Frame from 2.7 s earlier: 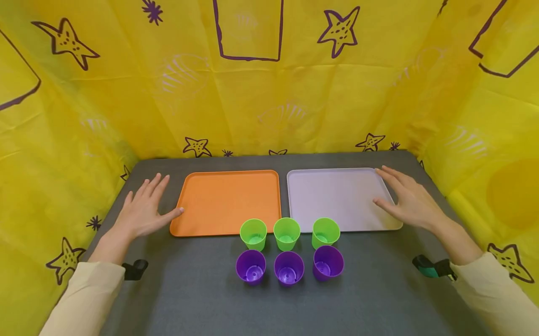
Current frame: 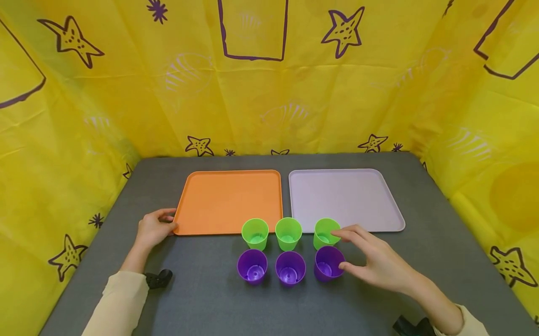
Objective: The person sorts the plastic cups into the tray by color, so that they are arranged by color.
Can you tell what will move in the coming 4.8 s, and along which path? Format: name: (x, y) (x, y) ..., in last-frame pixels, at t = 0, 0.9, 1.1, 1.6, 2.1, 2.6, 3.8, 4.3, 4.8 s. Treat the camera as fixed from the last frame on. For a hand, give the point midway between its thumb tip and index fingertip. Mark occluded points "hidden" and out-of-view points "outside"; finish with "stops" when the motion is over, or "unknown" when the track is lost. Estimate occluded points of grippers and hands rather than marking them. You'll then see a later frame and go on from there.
purple plastic cup: (328, 264) (328, 264) (328, 264) (329, 264) (330, 267) (336, 262) (300, 211) (273, 197) (245, 189)
right hand: (334, 252) (335, 263) (333, 264) (328, 264) (329, 266) (335, 262) (297, 210) (269, 193) (240, 184)

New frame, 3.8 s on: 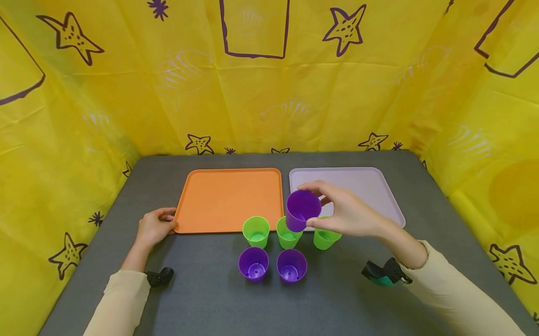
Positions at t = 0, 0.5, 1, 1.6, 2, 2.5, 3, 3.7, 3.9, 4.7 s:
purple plastic cup: (302, 209) (275, 195) (246, 187) (219, 186) (204, 191) (198, 196) (193, 201) stops
right hand: (299, 208) (271, 191) (241, 182) (212, 179) (197, 185) (189, 190) (184, 196) (182, 194) (182, 191) (192, 191)

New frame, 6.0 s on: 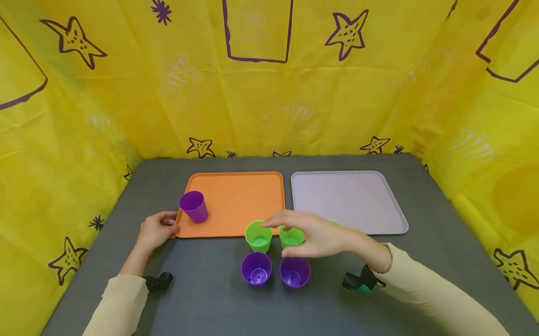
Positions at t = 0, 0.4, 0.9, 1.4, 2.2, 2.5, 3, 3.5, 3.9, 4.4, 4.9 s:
purple plastic cup: (295, 272) (295, 272) (295, 272) (295, 272) (297, 272) (298, 273) (299, 261) (292, 231) (281, 211) (261, 198) (245, 191)
right hand: (269, 242) (282, 261) (292, 269) (291, 274) (291, 274) (293, 274) (295, 260) (288, 231) (276, 209) (257, 194) (240, 185)

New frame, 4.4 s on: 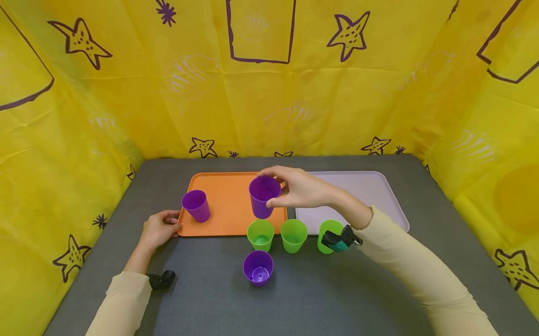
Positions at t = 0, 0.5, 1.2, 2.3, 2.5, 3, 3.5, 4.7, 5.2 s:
purple plastic cup: (264, 195) (248, 189) (231, 192) (232, 201) stops
right hand: (260, 193) (242, 184) (224, 186) (225, 197) (225, 198) (222, 197) (221, 189) (225, 220) (242, 249)

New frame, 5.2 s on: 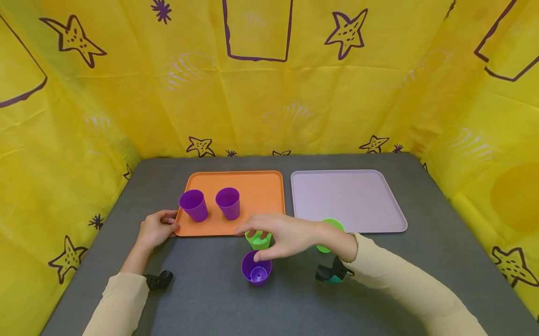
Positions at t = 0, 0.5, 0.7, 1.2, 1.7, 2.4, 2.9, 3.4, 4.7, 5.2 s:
purple plastic cup: (257, 268) (257, 268) (257, 268) (257, 268) (256, 269) (257, 269) (256, 257) (255, 222) (262, 186) (263, 191)
right hand: (240, 249) (251, 261) (251, 264) (250, 268) (249, 272) (251, 270) (250, 258) (249, 224) (257, 180) (257, 186)

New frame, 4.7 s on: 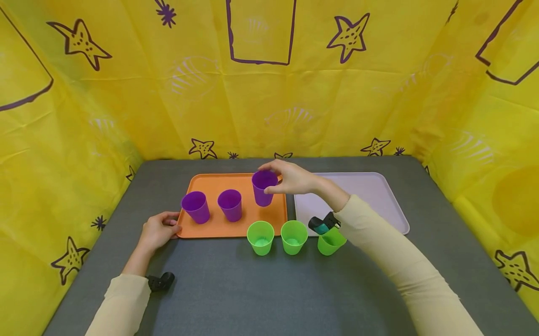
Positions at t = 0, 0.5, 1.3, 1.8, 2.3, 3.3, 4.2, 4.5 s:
purple plastic cup: (264, 188) (265, 193) (267, 199) stops
right hand: (259, 182) (259, 188) (261, 194) (260, 195) (263, 186) (307, 170) (368, 183) (390, 188)

